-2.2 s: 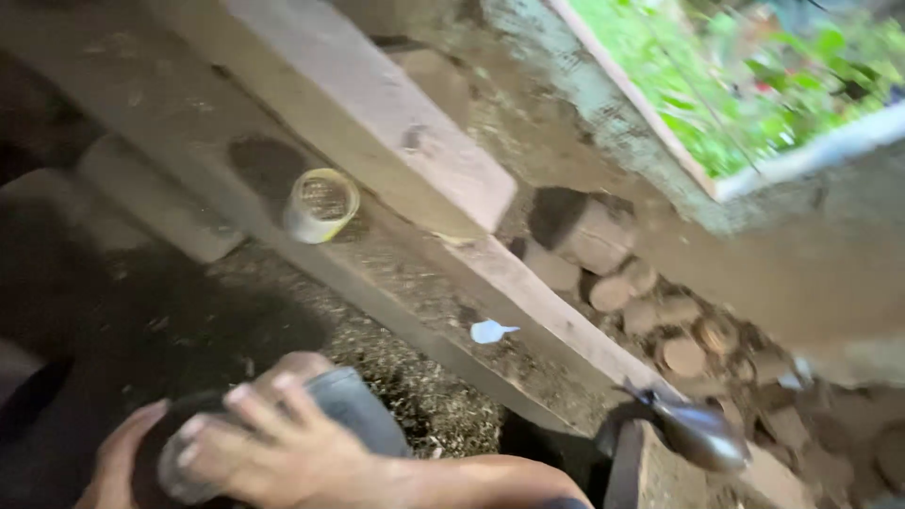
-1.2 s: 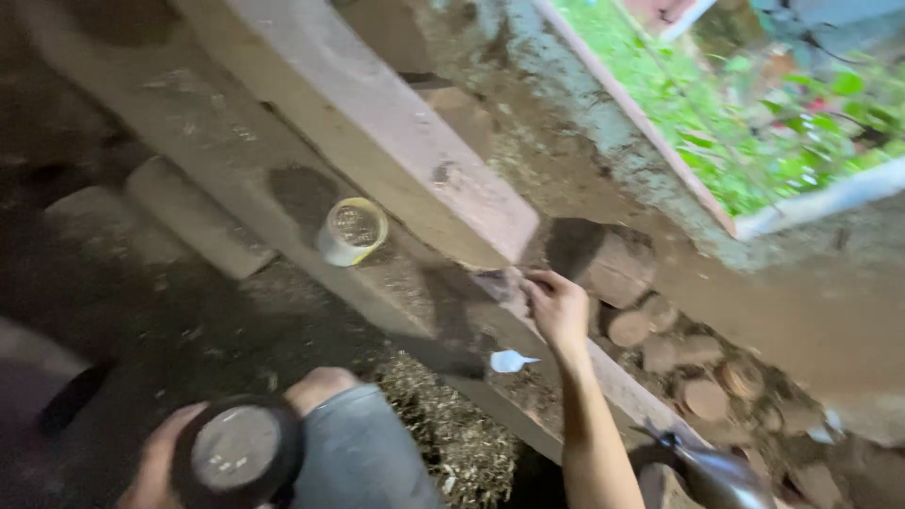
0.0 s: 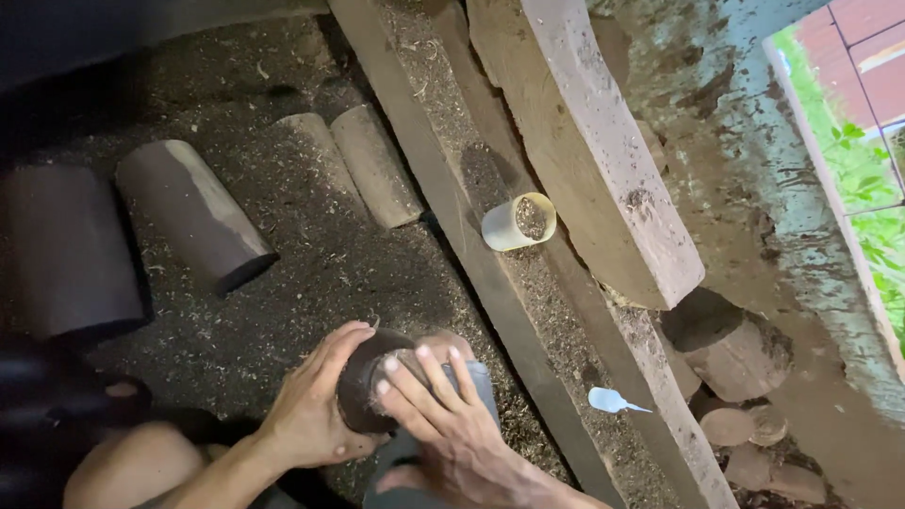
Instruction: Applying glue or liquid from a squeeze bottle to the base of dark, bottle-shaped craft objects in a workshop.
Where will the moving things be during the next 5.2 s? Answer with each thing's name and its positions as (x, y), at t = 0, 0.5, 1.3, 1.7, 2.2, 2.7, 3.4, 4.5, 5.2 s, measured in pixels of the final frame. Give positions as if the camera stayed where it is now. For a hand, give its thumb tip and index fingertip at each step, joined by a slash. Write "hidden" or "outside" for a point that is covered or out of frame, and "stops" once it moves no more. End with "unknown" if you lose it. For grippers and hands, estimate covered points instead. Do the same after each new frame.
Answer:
right hand: (394, 477)/(389, 381) (415, 487)/(415, 388) (408, 485)/(410, 393) (413, 472)/(419, 371) (408, 488)/(430, 379) (399, 472)/(423, 380) (401, 492)/(431, 397) (374, 498)/(406, 397) (378, 501)/(397, 407)

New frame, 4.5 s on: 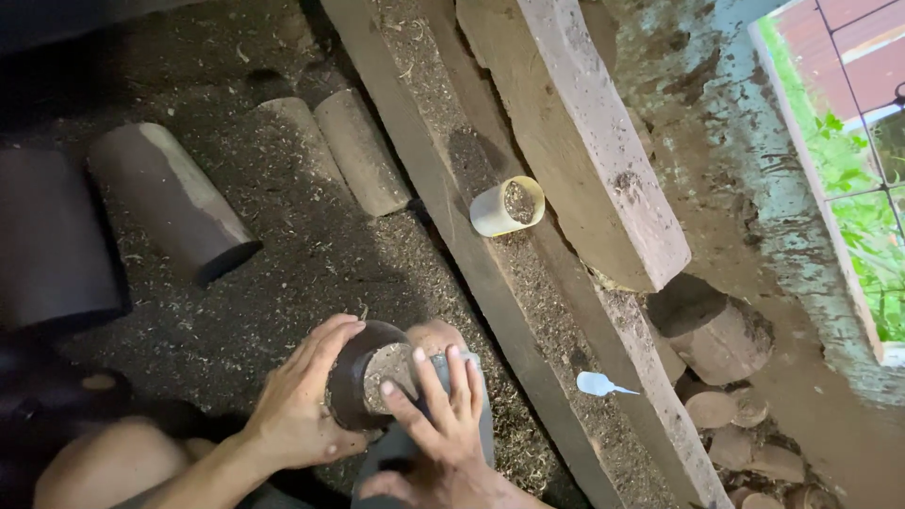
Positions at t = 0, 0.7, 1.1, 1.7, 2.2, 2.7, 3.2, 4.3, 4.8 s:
right hand: (362, 486)/(395, 385) (367, 490)/(385, 394) (370, 486)/(384, 397) (375, 499)/(393, 409) (369, 479)/(385, 383) (374, 483)/(399, 385) (370, 482)/(397, 386) (369, 485)/(387, 389) (379, 485)/(401, 388)

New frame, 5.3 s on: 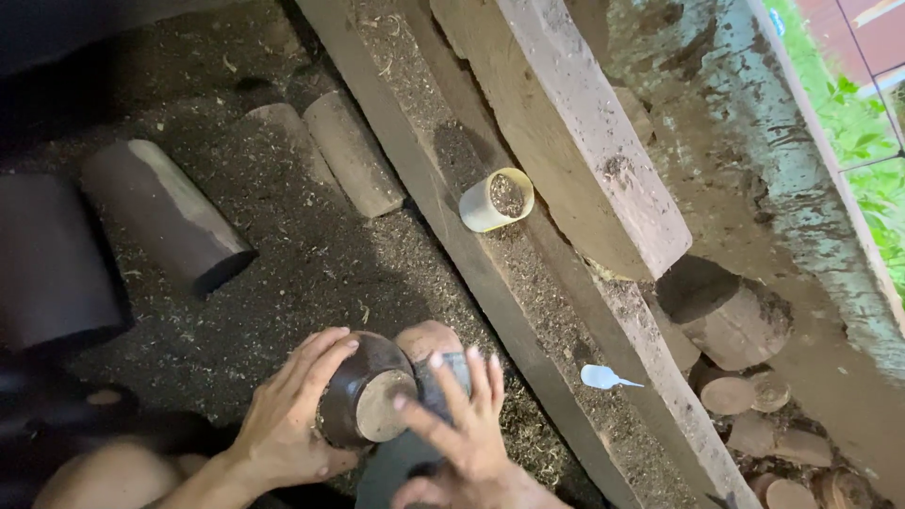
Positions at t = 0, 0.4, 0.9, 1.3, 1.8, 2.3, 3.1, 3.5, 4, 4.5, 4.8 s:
right hand: (389, 500)/(398, 400) (402, 497)/(403, 395) (399, 491)/(401, 395) (406, 506)/(416, 397) (406, 486)/(423, 376) (405, 489)/(417, 383) (376, 505)/(385, 403) (378, 499)/(388, 405) (380, 506)/(390, 404) outside/(395, 420) (391, 469)/(410, 376)

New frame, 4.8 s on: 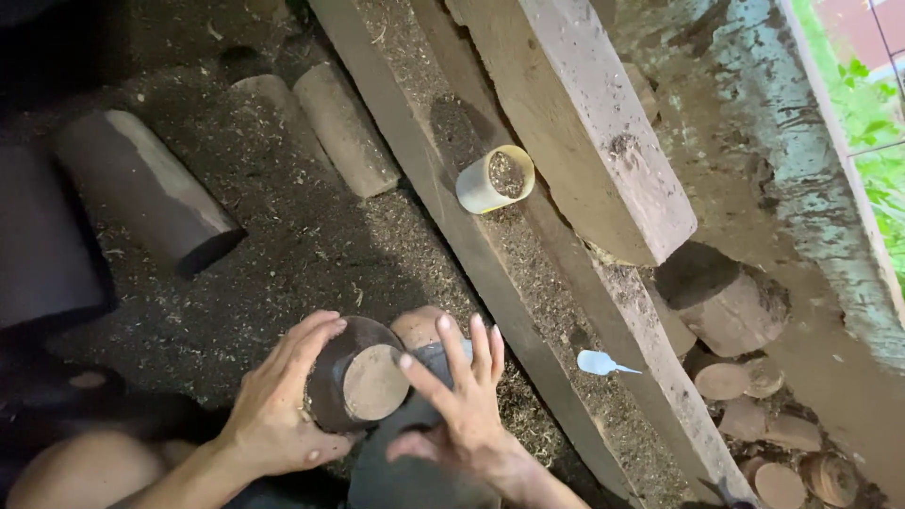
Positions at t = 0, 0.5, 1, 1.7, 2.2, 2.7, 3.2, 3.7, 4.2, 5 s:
dark bottle-shaped wooden vase: (355, 375) (358, 375) (359, 376) (361, 378) (363, 379) (364, 378) (362, 378) (361, 375) (365, 386) (365, 392)
small white squeeze bottle of glue: (597, 363) (597, 363) (597, 363) (597, 363) (597, 363) (597, 363) (597, 363) (597, 363) (599, 361) (527, 410)
left hand: (346, 436)/(335, 319) (351, 434)/(336, 321) (350, 440)/(341, 319) (351, 438)/(341, 323) (350, 438)/(341, 323) (353, 437)/(338, 323) (359, 439)/(342, 323) (361, 433)/(335, 318) (363, 447)/(344, 329) (362, 448)/(345, 336)
right hand: (384, 457)/(403, 363) (371, 485)/(386, 395) (375, 476)/(396, 377) (366, 495)/(376, 385) (366, 476)/(373, 383) (371, 471)/(392, 365) (372, 477)/(393, 362) (575, 410)/(572, 398) (587, 370)/(614, 369) (538, 431)/(533, 384)

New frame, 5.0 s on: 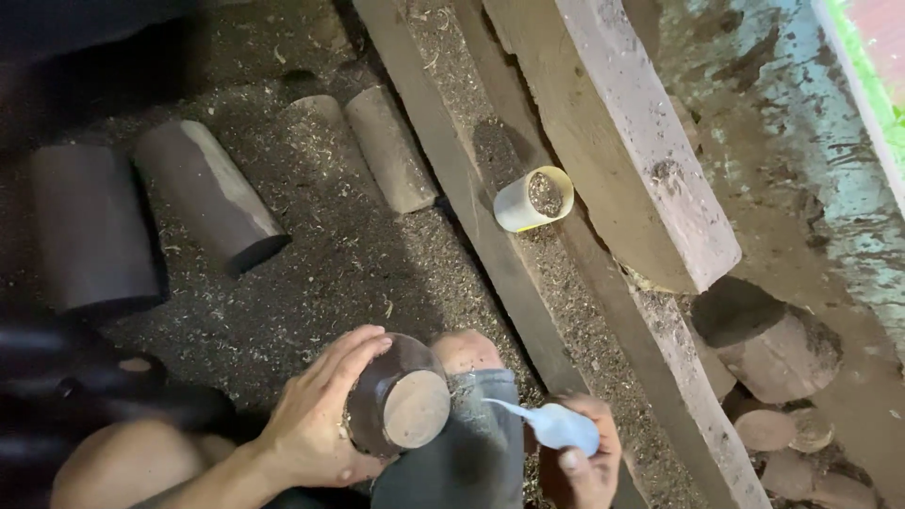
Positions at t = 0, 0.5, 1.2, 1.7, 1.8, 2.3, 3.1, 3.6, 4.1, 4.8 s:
small white squeeze bottle of glue: (560, 427) (515, 410) (522, 409) (526, 418) (528, 419) (527, 417) (546, 419) (547, 414) (551, 413) (505, 429)
right hand: (567, 455)/(563, 407) (509, 435)/(513, 393) (521, 436)/(521, 402) (524, 445)/(522, 413) (525, 445)/(522, 413) (525, 444)/(524, 410) (542, 445)/(539, 417) (544, 437)/(538, 411) (553, 436)/(545, 407) (512, 452)/(509, 423)

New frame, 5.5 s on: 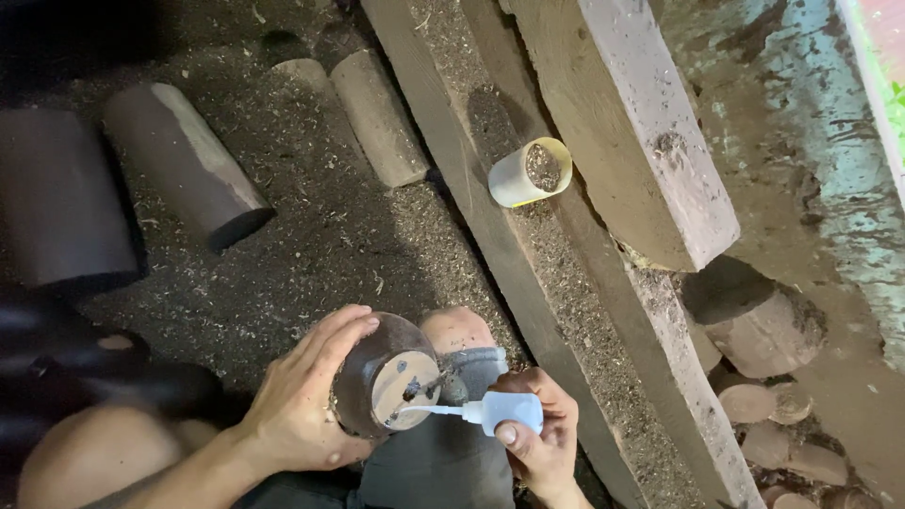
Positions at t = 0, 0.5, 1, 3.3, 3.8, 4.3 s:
dark bottle-shaped wooden vase: (386, 376) (387, 375) (380, 375) outside hidden hidden
small white squeeze bottle of glue: (508, 413) (508, 414) (549, 376) hidden hidden hidden
dark bottle-shaped wooden vase: hidden hidden hidden (117, 410) (105, 415) (80, 476)
left hand: (373, 437)/(368, 317) (367, 438)/(369, 316) (375, 435)/(366, 315) outside (104, 453)/(18, 494) outside
right hand: (502, 431)/(498, 402) (504, 431)/(500, 401) (555, 394)/(547, 366) (325, 187)/(326, 185) unknown

